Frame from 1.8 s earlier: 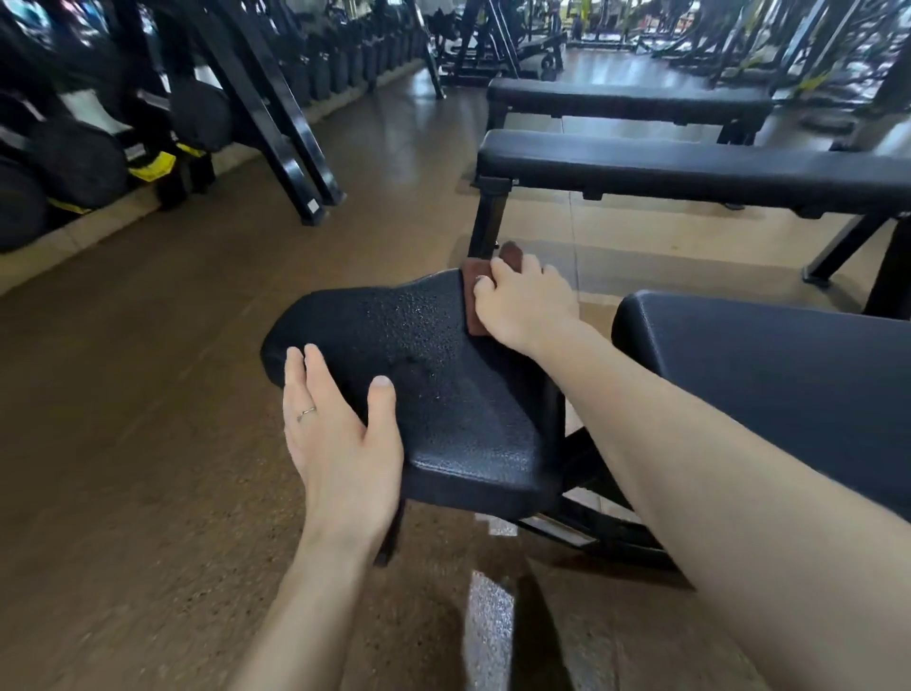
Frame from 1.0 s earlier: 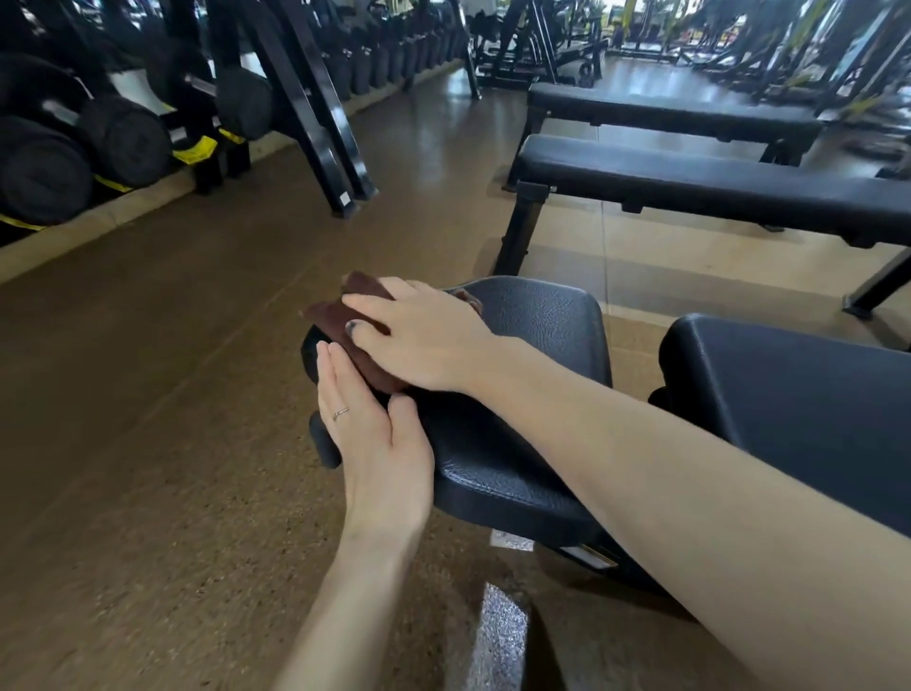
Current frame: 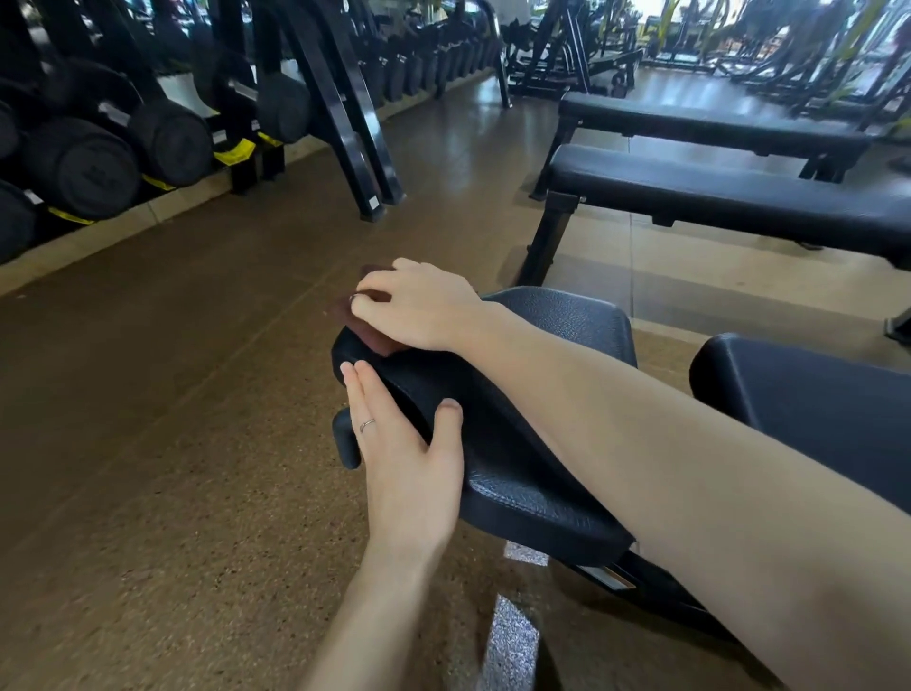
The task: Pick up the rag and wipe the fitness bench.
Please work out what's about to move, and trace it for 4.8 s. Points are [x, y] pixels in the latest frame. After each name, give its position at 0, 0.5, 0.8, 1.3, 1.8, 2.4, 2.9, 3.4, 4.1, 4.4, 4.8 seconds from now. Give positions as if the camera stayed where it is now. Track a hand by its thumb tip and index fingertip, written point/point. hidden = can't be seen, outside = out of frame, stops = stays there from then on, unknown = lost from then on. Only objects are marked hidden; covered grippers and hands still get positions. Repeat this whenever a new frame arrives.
brown rag: [372, 316] [603, 327] [597, 385] [556, 438] [439, 408] [452, 415] [535, 319] [609, 330] [609, 317] [507, 390] [560, 307]
left hand: [443, 394]/[357, 349] [442, 396]/[361, 355] [439, 395]/[361, 353] [441, 393]/[363, 352] [379, 426]/[362, 346] [384, 407]/[354, 350] [479, 382]/[429, 336] [480, 404]/[441, 344] [481, 403]/[440, 344] [456, 413]/[433, 344] [451, 409]/[414, 339]
right hand: [357, 291]/[356, 293] [602, 315]/[602, 299] [604, 362]/[613, 334] [565, 422]/[556, 383] [426, 451]/[429, 380] [440, 419]/[438, 370] [545, 305]/[541, 300] [628, 315]/[620, 302] [627, 304]/[619, 309] [511, 382]/[493, 357] [572, 293]/[563, 289]

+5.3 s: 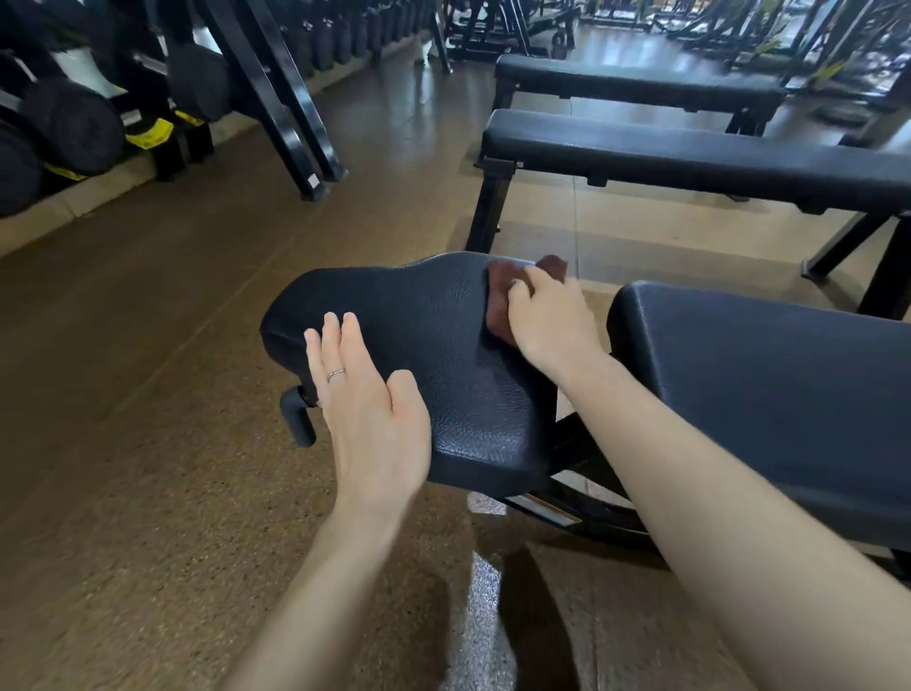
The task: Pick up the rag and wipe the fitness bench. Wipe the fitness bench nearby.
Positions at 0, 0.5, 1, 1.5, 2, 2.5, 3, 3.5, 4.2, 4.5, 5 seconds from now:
brown rag: [512, 296] [525, 313] hidden hidden hidden outside outside outside [522, 24] [528, 121] [527, 121]
left hand: [386, 371]/[344, 308] [427, 348]/[378, 302] unknown
right hand: [524, 277]/[519, 272] [535, 296]/[537, 295] outside unknown

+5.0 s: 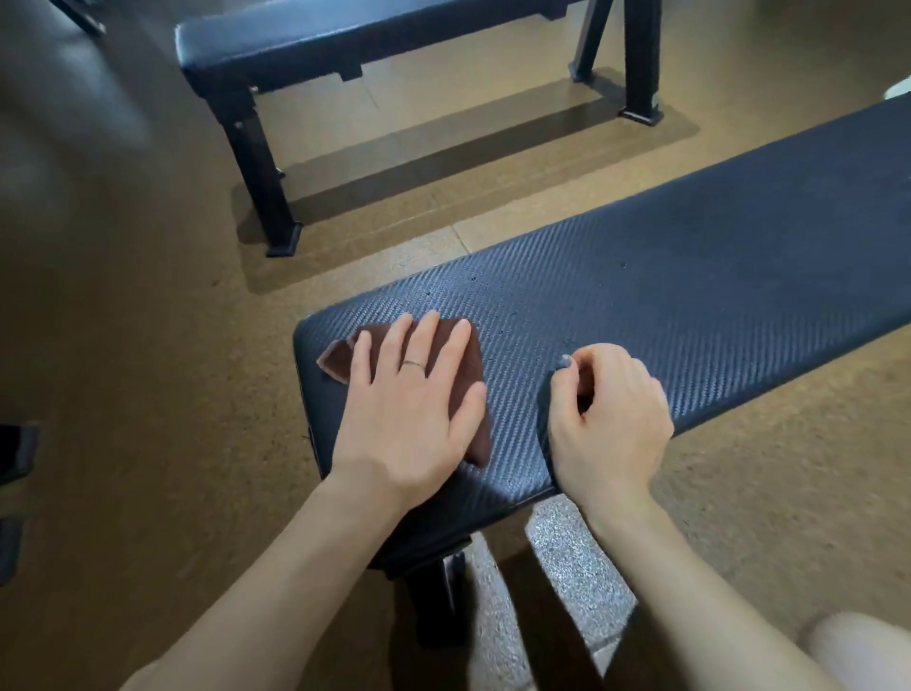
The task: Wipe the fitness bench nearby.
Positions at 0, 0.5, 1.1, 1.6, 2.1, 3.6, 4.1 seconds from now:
brown rag: [420, 385] [400, 398] [391, 313] [442, 310] [402, 294] [516, 407] [435, 508]
left hand: [474, 383]/[459, 326] [437, 403]/[437, 336] [390, 299]/[389, 264] [449, 300]/[460, 266] [398, 272]/[409, 251] [594, 416]/[566, 349] [468, 545]/[457, 450]
right hand: [572, 360]/[571, 382] [556, 365]/[558, 391] [558, 372]/[562, 400] [555, 374]/[558, 405] [558, 376]/[565, 402] [696, 352]/[683, 369] [708, 351]/[688, 366]

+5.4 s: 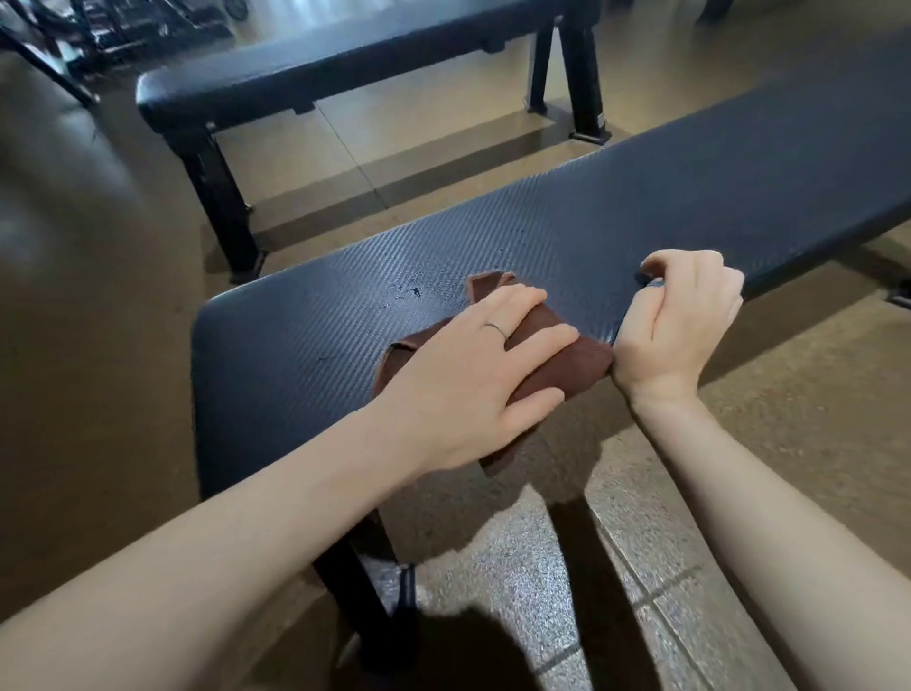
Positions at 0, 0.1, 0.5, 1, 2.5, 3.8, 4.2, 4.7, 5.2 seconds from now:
brown rag: [498, 365] [469, 370] [439, 317] [376, 365] [571, 340] [592, 290] [532, 222] [520, 220] [537, 266]
left hand: [554, 391]/[559, 331] [519, 394]/[526, 346] [469, 303]/[473, 272] [406, 368]/[429, 339] [611, 368]/[592, 316] [641, 291]/[637, 263] [553, 207]/[543, 193] [541, 189]/[529, 183] [573, 257]/[576, 244]
right hand: [656, 290]/[641, 273] [657, 291]/[643, 272] [658, 294]/[641, 278] [661, 299]/[645, 281] [764, 252]/[762, 260] [738, 236]/[743, 249] [743, 244]/[743, 252] [751, 255]/[734, 257] [761, 258]/[734, 253]

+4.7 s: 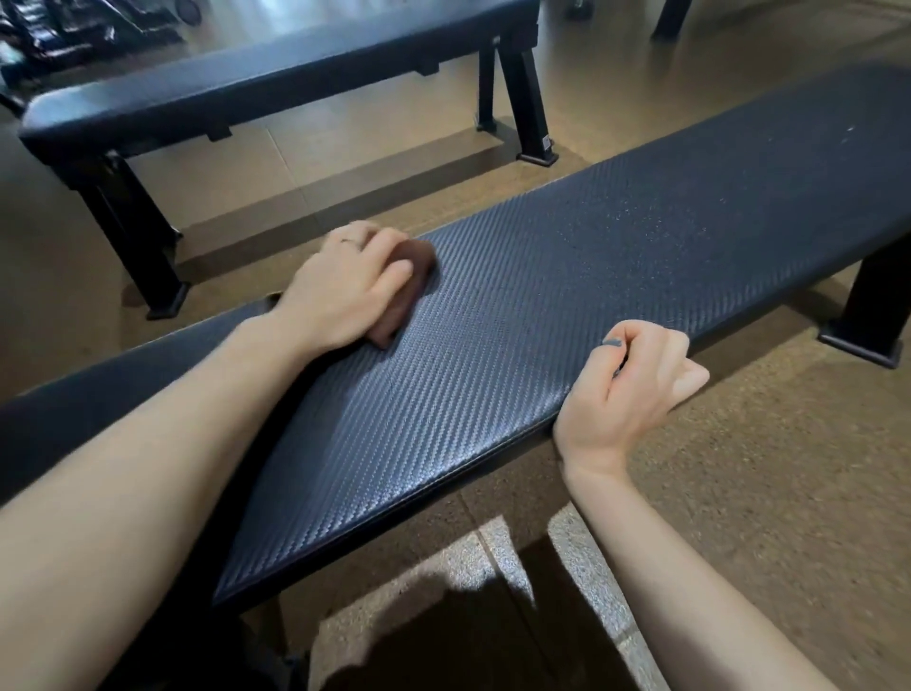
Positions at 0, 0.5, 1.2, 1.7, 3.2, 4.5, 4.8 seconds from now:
brown rag: [391, 292] [382, 364] [388, 419] [593, 336] [655, 340] [622, 269] [595, 202]
left hand: [406, 263]/[405, 248] [416, 358]/[434, 333] [429, 431]/[452, 398] [651, 331]/[631, 311] [698, 358]/[697, 312] [652, 263]/[650, 250] [613, 180]/[605, 175]
right hand: [620, 349]/[606, 347] [627, 356]/[605, 344] [636, 347]/[608, 346] [816, 229]/[809, 257] [825, 232]/[822, 261] [793, 226]/[807, 252] [793, 237]/[797, 259]

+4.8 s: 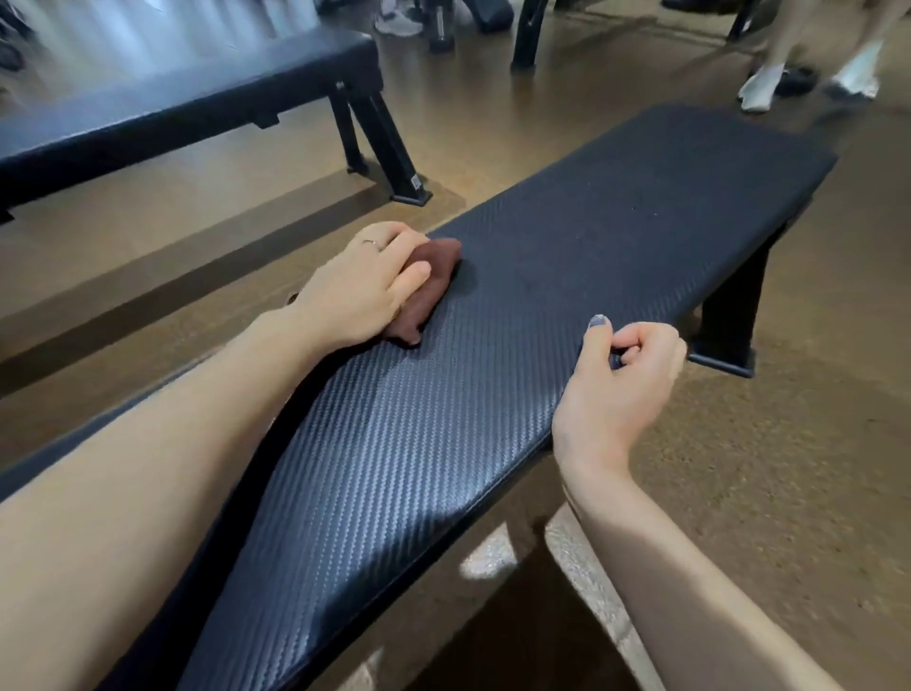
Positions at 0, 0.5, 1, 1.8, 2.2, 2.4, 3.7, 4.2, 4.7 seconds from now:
brown rag: [413, 288] [354, 297] [471, 261] [627, 288] [622, 349] [633, 340] [510, 250] [557, 188] [553, 184]
left hand: [422, 266]/[422, 254] [359, 268]/[368, 255] [481, 236]/[476, 228] [669, 274]/[648, 264] [656, 373]/[632, 332] [673, 347]/[650, 314] [533, 226]/[517, 222] [566, 163]/[552, 157] [563, 158]/[547, 164]
right hand: [603, 322]/[612, 347] [609, 343]/[612, 359] [626, 320]/[630, 346] [747, 225]/[734, 254] [747, 221]/[734, 251] [760, 223]/[730, 255] [711, 240]/[721, 254] [716, 238]/[722, 254] [713, 248]/[719, 259]

